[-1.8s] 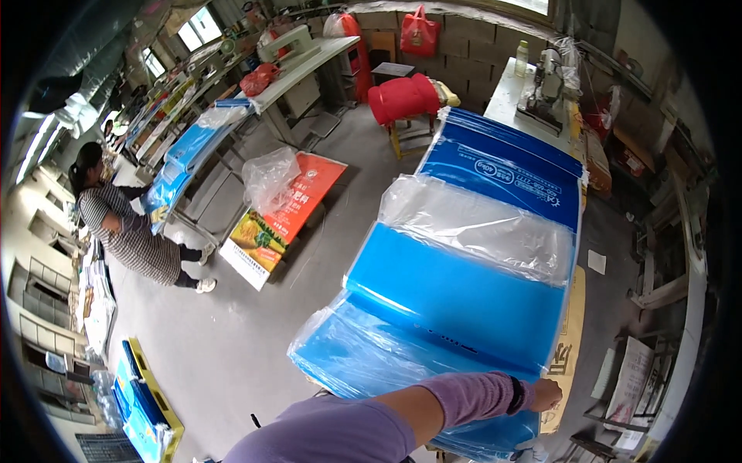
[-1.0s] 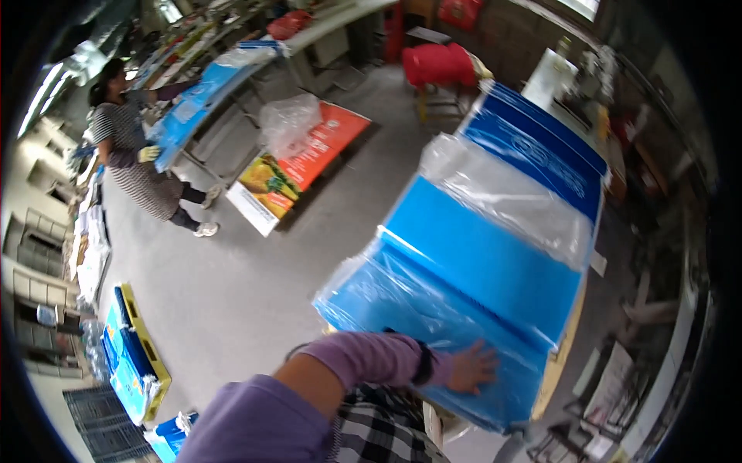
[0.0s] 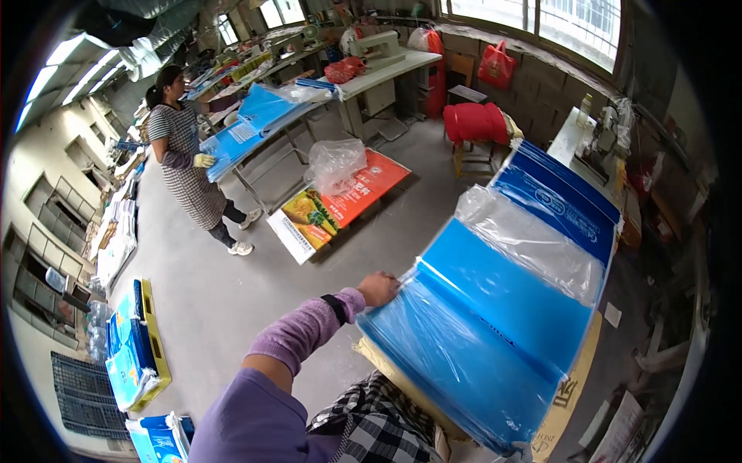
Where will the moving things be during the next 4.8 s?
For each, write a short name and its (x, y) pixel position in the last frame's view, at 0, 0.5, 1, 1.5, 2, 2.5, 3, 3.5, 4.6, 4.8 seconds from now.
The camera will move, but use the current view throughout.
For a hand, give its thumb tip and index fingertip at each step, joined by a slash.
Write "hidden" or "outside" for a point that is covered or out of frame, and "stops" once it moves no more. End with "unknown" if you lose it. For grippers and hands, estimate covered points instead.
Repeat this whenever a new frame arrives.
clear plastic liner bag: (458, 359) (454, 364) (444, 353) (424, 363) (433, 356) (448, 350) (450, 364) (450, 364) hidden hidden
clear plastic liner bag: hidden hidden hidden hidden hidden hidden (527, 243) (524, 269) (446, 423) (467, 417)
blue woven sack: (464, 357) (463, 360) (454, 349) (448, 366) (459, 363) (458, 358) (458, 358) (458, 358) hidden hidden
left hand: (393, 293)/(399, 281) (391, 312)/(378, 285) (378, 333)/(382, 324) (367, 350)/(373, 347) (368, 353)/(378, 348) (380, 287)/(386, 285) (479, 222)/(482, 219) (448, 276)/(444, 264) (450, 430)/(469, 421) (457, 426)/(474, 414)
right hand: (516, 449)/(514, 443) (519, 452)/(518, 445) (444, 346)/(436, 335) (395, 293)/(391, 291) (402, 279)/(403, 280) (397, 308)/(393, 293) (385, 404)/(390, 393) (453, 374)/(469, 363) (471, 452)/(480, 432) (468, 448)/(481, 427)

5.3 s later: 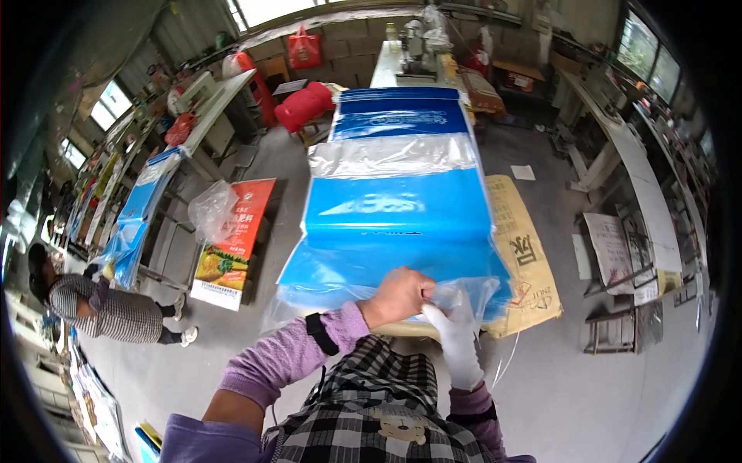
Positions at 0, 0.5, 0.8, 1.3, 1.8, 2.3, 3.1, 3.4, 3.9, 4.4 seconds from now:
clear plastic liner bag: (429, 303) (421, 259) (420, 256) (424, 266) (443, 247) (445, 241) (432, 249) (442, 237) (431, 255) (412, 268)
blue woven sack: (388, 264) (388, 264) (388, 264) (388, 264) (388, 264) (388, 264) (416, 283) (428, 263) (416, 270) (395, 269)
left hand: (438, 308)/(416, 298) (410, 199)/(410, 214) (422, 217)/(430, 207) (426, 241)/(446, 233) (444, 237)/(478, 220) (456, 212)/(469, 210) (437, 204)/(445, 197) (431, 207)/(441, 200) (411, 184)/(421, 177) (391, 286)/(390, 272)
right hand: (430, 306)/(434, 298) (468, 295)/(468, 296) (484, 280)/(486, 260) (499, 285)/(490, 283) (481, 278)/(498, 258) (511, 244)/(503, 240) (494, 249)/(494, 245) (510, 231)/(513, 231) (501, 260)/(502, 260) (505, 259)/(509, 265)

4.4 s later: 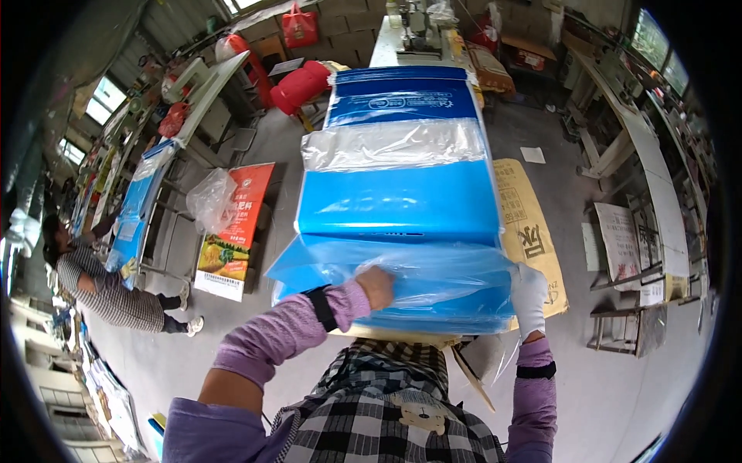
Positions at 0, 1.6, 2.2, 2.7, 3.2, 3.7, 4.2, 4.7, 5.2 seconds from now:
clear plastic liner bag: (412, 272) (403, 278) (384, 266) (384, 270) (407, 291) (454, 280) (443, 282) (392, 269) (398, 221)
blue woven sack: (394, 269) (400, 273) (395, 272) (394, 281) (406, 294) (429, 292) (426, 291) (392, 269) (404, 225)
left hand: (389, 291)/(389, 274) (271, 248)/(268, 240) (289, 231)/(298, 239) (286, 226)/(295, 234) (358, 222)/(360, 226) (507, 266)/(497, 272) (502, 244)/(496, 242) (419, 325)/(422, 300) (317, 231)/(318, 229)
right hand: (512, 267)/(516, 272) (539, 252)/(534, 261) (532, 280)/(529, 288) (527, 279)/(524, 268) (510, 307)/(507, 289) (504, 301)/(496, 299) (511, 298)/(502, 285) (525, 261)/(515, 247) (524, 215)/(522, 213)

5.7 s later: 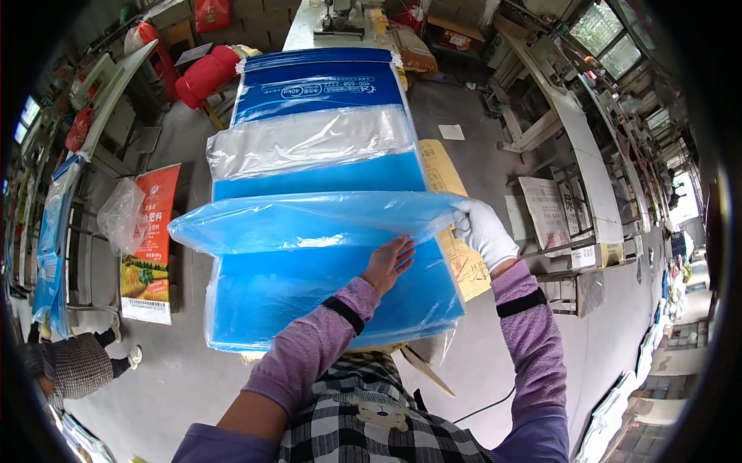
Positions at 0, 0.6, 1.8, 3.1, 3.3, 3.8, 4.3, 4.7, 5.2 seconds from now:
clear plastic liner bag: (325, 222) (312, 269) (326, 294) hidden hidden hidden hidden hidden hidden
clear plastic liner bag: hidden hidden (301, 140) (337, 246) (352, 273) (370, 281) (349, 295) (352, 296) (344, 246)
blue woven sack: (325, 226) (311, 266) (329, 286) hidden hidden hidden hidden hidden hidden
left hand: (398, 233)/(405, 237) (217, 312)/(225, 304) (241, 307)/(232, 283) (222, 351)/(221, 347) (267, 317)/(259, 291) (395, 284)/(390, 281) (404, 310)/(379, 299) (378, 309)/(368, 309) (378, 179)/(363, 181)
right hand: (454, 201)/(454, 202) (461, 250)/(448, 235) (419, 314)/(424, 291) (357, 272)/(343, 264) (382, 294)/(369, 283) (419, 328)/(411, 308) (405, 305)/(402, 300) (409, 310)/(406, 307) (413, 281)/(422, 258)

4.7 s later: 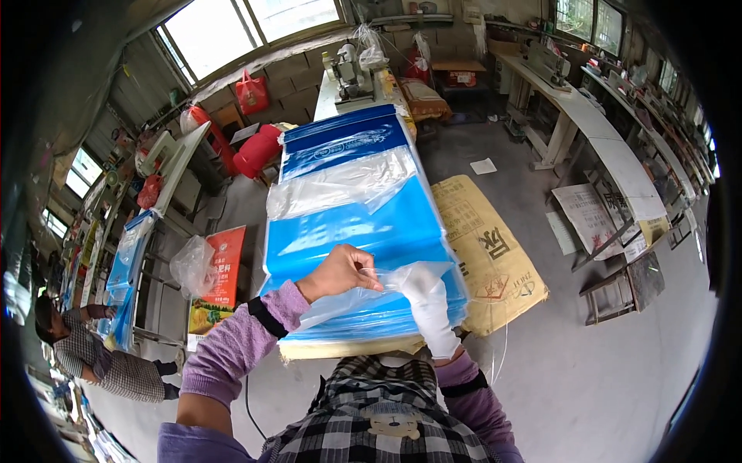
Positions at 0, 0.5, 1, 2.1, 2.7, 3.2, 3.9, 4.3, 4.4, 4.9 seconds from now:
clear plastic liner bag: (371, 289) (364, 252) (400, 281) (387, 259) (383, 272) (389, 271) (383, 290) (350, 302) (351, 305) (352, 297)
blue woven sack: (365, 307) (365, 307) (365, 307) (365, 307) (372, 300) (377, 291) (351, 293) (346, 291) (346, 294) (344, 288)
left hand: (378, 283)/(369, 282) (362, 184)/(353, 188) (432, 223)/(432, 232) (419, 227)/(424, 221) (427, 222)/(429, 225) (429, 221)/(433, 224) (412, 307)/(408, 282) (264, 327)/(258, 317) (256, 327)/(245, 313) (263, 301)/(260, 295)
right hand: (401, 280)/(398, 278) (405, 259)/(412, 241) (445, 249)/(438, 242) (462, 242)/(454, 244) (440, 264)/(441, 255) (439, 246)/(445, 239) (450, 252)/(453, 249) (465, 241)/(461, 238) (468, 241)/(463, 238) (482, 244)/(483, 244)

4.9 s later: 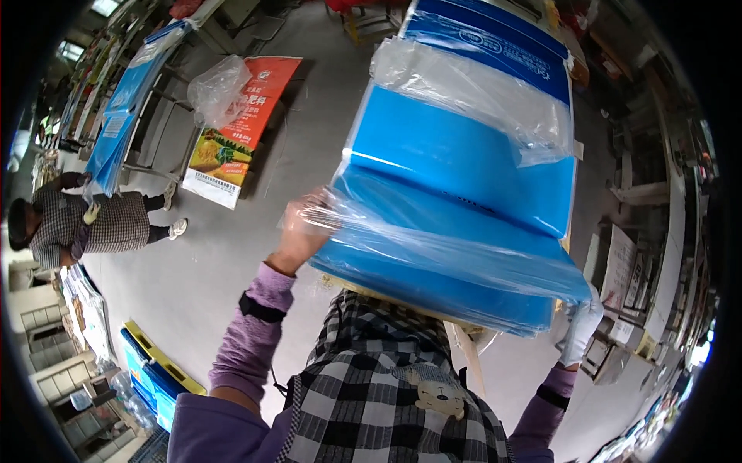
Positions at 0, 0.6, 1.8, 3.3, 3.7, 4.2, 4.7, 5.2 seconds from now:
clear plastic liner bag: (446, 249) (445, 258) (489, 286) (443, 254) (439, 261) (431, 255) (403, 236) (404, 223)
blue woven sack: (446, 237) (446, 246) (477, 276) (438, 248) (435, 253) (432, 252) (427, 243) (428, 239)
left hand: (338, 217)/(337, 207) (320, 177)/(323, 162) (526, 250)/(520, 242) (376, 235)/(387, 208) (323, 211)/(329, 194) (305, 198)/(307, 221) (332, 167)/(335, 159) (338, 161)/(340, 158)
right hand: (587, 289)/(583, 282) (588, 287)/(585, 279) (547, 321)/(548, 312) (535, 328)/(530, 320) (532, 328)/(527, 322) (532, 315)/(553, 291) (403, 162)/(413, 170) (405, 165)/(412, 167)

